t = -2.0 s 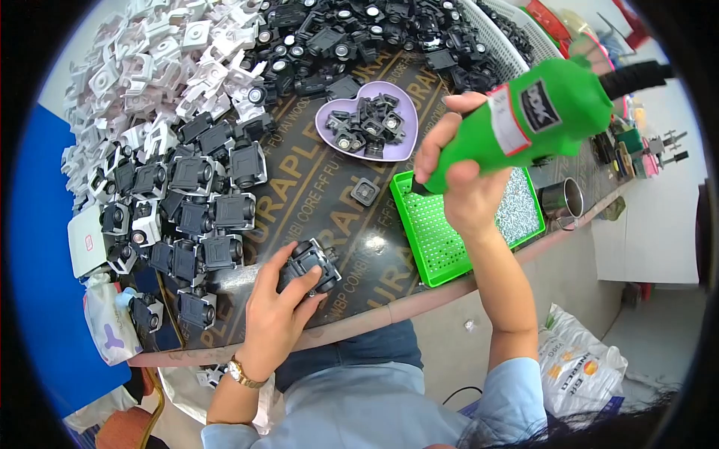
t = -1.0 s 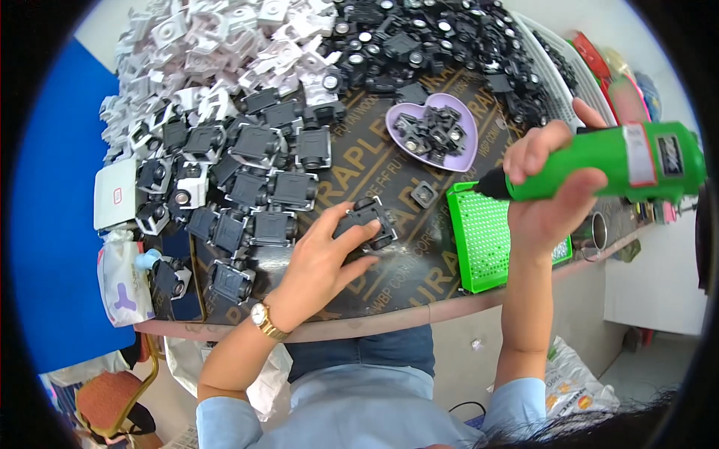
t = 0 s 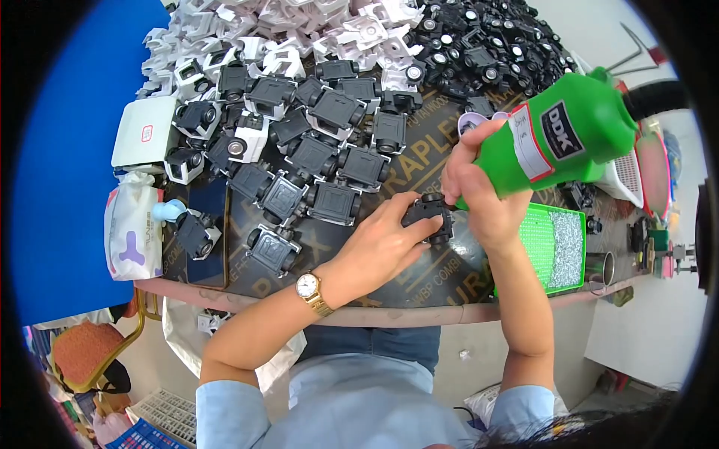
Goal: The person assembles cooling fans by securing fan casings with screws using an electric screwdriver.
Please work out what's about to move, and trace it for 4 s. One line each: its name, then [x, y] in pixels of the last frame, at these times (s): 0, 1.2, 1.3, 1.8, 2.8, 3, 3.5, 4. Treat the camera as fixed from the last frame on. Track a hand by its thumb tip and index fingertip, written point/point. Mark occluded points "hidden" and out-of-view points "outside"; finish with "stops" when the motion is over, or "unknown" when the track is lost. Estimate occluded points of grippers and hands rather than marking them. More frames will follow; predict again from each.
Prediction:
green electric screwdriver: [541, 141] [602, 191] [595, 185] [587, 174] [570, 181] [562, 169] [634, 201] [601, 185]
black and white plastic casing assembly: [429, 220] [413, 218] [412, 219] [416, 218] [430, 224] [427, 222] stops
left hand: [419, 247]/[436, 222] [405, 248]/[419, 221] [404, 250]/[418, 221] [408, 247]/[424, 219] [426, 250]/[437, 224] [424, 251]/[433, 225] [419, 252]/[431, 224] [417, 251]/[434, 223]
right hand: [442, 168]/[460, 134] [549, 192]/[568, 164] [550, 189]/[569, 163] [537, 188]/[557, 161] [471, 208]/[492, 165] [462, 191]/[490, 158] [598, 199]/[593, 151] [543, 194]/[560, 162]

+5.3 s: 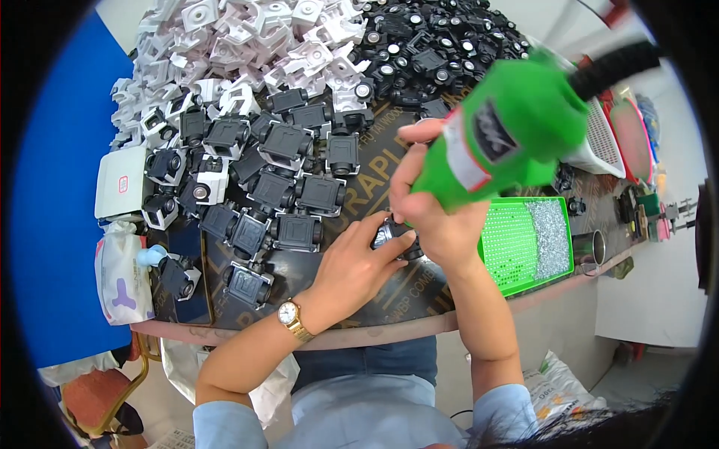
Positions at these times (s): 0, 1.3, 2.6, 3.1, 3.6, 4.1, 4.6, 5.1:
green electric screwdriver: [494, 140] [575, 162] [542, 193] [520, 153] [611, 195] [628, 235] [612, 232] [586, 226]
black and white plastic casing assembly: [397, 238] [393, 243] [412, 245] [414, 244] [405, 251] [402, 257] [408, 280] [232, 391]
left hand: [396, 265]/[410, 238] [372, 257]/[396, 237] [404, 274]/[411, 240] [408, 271]/[409, 239] [385, 263]/[408, 247] [388, 272]/[401, 219] [408, 286]/[415, 238] [235, 394]/[222, 363]
right hand: [399, 202]/[415, 127] [516, 188]/[527, 146] [482, 250]/[463, 152] [435, 169]/[455, 152] [626, 203]/[594, 140] [651, 272]/[630, 183] [642, 256]/[617, 180] [606, 228]/[603, 190]

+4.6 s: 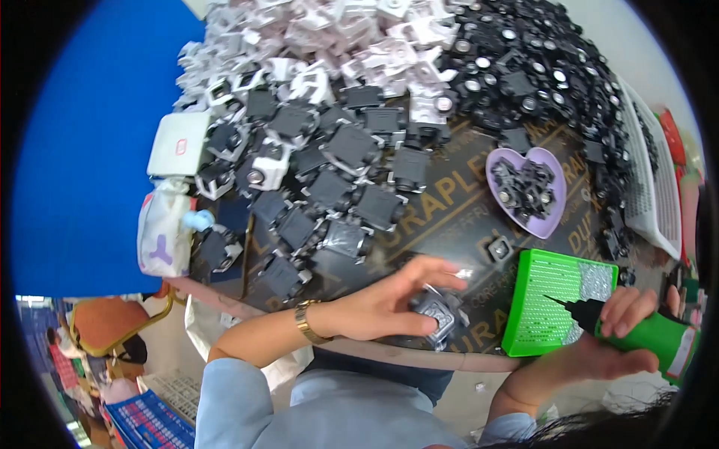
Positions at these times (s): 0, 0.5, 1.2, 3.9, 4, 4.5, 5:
green electric screwdriver: [646, 333] [626, 310] [651, 345] [608, 324] [612, 326] [617, 332] [639, 331]
black and white plastic casing assembly: [438, 315] [241, 361] hidden hidden hidden hidden hidden
black and white plastic casing assembly: [284, 276] [284, 276] [284, 276] [284, 276] [284, 276] [284, 276] [349, 309]
left hand: [435, 323]/[458, 273] [242, 365]/[240, 332] [491, 273]/[513, 233] [293, 291]/[287, 300] [450, 290]/[429, 282] [298, 300]/[272, 278] [362, 334]/[351, 303]
right hand: [658, 375]/[671, 275] [643, 321]/[655, 277] [652, 395]/[675, 287] [658, 394]/[686, 314] [660, 392]/[688, 310] [669, 350]/[667, 314] [660, 372]/[670, 285]

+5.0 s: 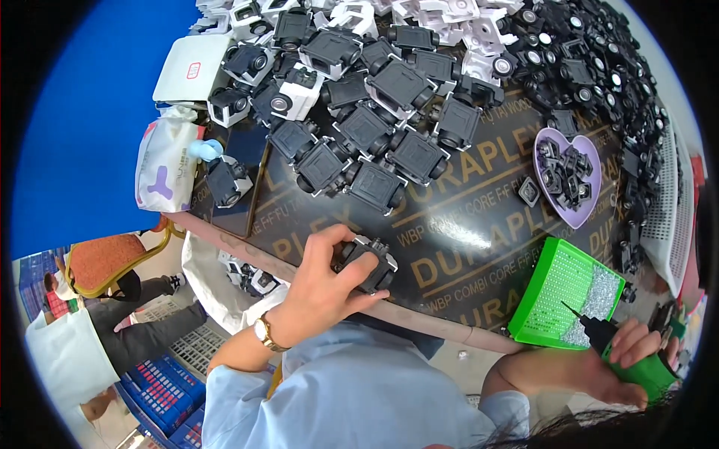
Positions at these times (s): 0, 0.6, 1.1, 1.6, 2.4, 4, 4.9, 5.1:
green electric screwdriver: [636, 361] [642, 381] [637, 341] [636, 336] [635, 339] [645, 318] [626, 289] [651, 373]
black and white plastic casing assembly: [367, 264] [461, 273] [485, 274] [480, 274] [484, 272] [477, 254] [475, 254] [482, 251]
left hand: [376, 292]/[372, 259] [424, 293]/[441, 277] [446, 292]/[479, 274] [439, 291]/[476, 261] [443, 290]/[475, 258] [466, 278]/[486, 258] stops
right hand: [642, 410]/[671, 331] [631, 415]/[670, 332] [606, 364]/[639, 265] [601, 358]/[629, 276] [597, 361]/[632, 272] [596, 365]/[627, 196] [559, 236]/[599, 201] [640, 398]/[674, 302]

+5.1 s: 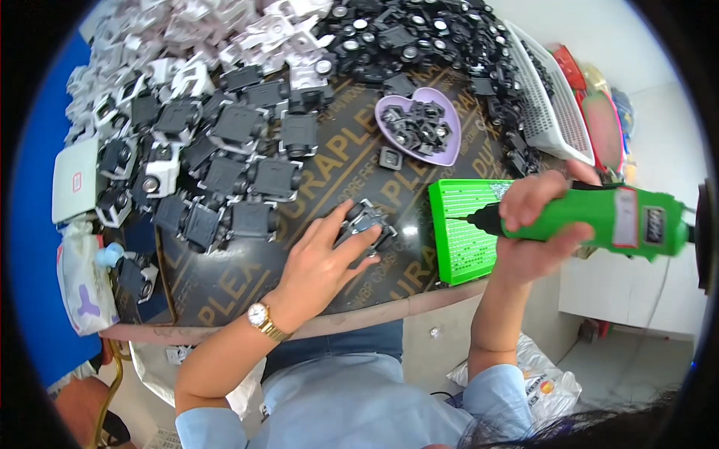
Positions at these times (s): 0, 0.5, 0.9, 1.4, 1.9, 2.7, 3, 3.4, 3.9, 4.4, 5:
green electric screwdriver: [590, 218] [564, 223] [559, 214] [554, 216] [568, 217] [488, 169] [470, 119] [591, 188] [567, 213] [563, 162] [549, 152]
black and white plastic casing assembly: [366, 228] [358, 242] [361, 241] [360, 240] [368, 238] [366, 242] [363, 239] [357, 234] [353, 237] [349, 225] [349, 223]
green perforated screw tray: [485, 229] [485, 229] [485, 229] [485, 229] [485, 229] [485, 229] [485, 229] [485, 229] [485, 229] [485, 229] [463, 199]
left hand: [366, 259]/[374, 232] [332, 257]/[370, 230] [343, 263]/[369, 232] [344, 264]/[368, 232] [352, 265]/[370, 236] [352, 261]/[369, 237] [350, 259]/[367, 233] [354, 266]/[365, 234] [339, 263]/[360, 234] [331, 252]/[358, 223] [332, 252]/[356, 225]
right hand: [596, 242]/[569, 153] [524, 251]/[515, 170] [511, 237]/[514, 170] [498, 232]/[510, 173] [570, 289]/[528, 142] [379, 222]/[390, 155] [351, 151]/[398, 117] [612, 209]/[559, 126] [549, 237]/[532, 159] [528, 178]/[509, 116] [521, 170]/[488, 109]

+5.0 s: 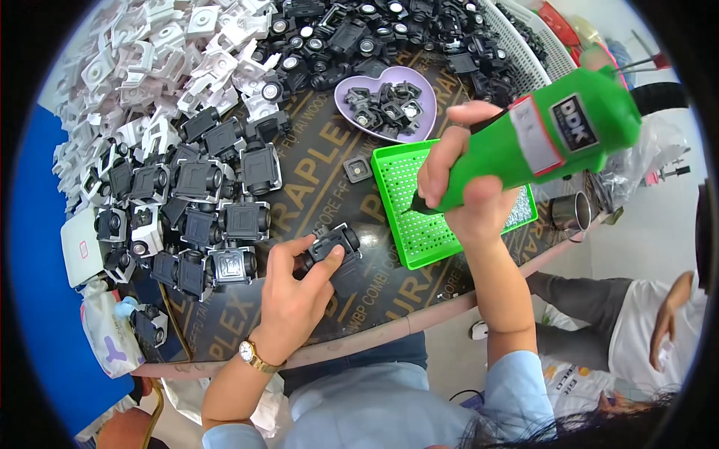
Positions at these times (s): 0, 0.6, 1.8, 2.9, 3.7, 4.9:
green electric screwdriver: [534, 140] [513, 141] [418, 121] [508, 135] [544, 220] [429, 133]
left hand: [322, 279]/[338, 252] [335, 283]/[339, 250] [345, 274]/[343, 245] [330, 272]/[338, 240] [348, 277]/[340, 246] [354, 269]/[338, 252]
right hand: [489, 180]/[447, 98] [431, 201]/[428, 119] [301, 211]/[329, 158] [430, 202]/[417, 123] [514, 334]/[397, 127] [316, 193]/[347, 151]

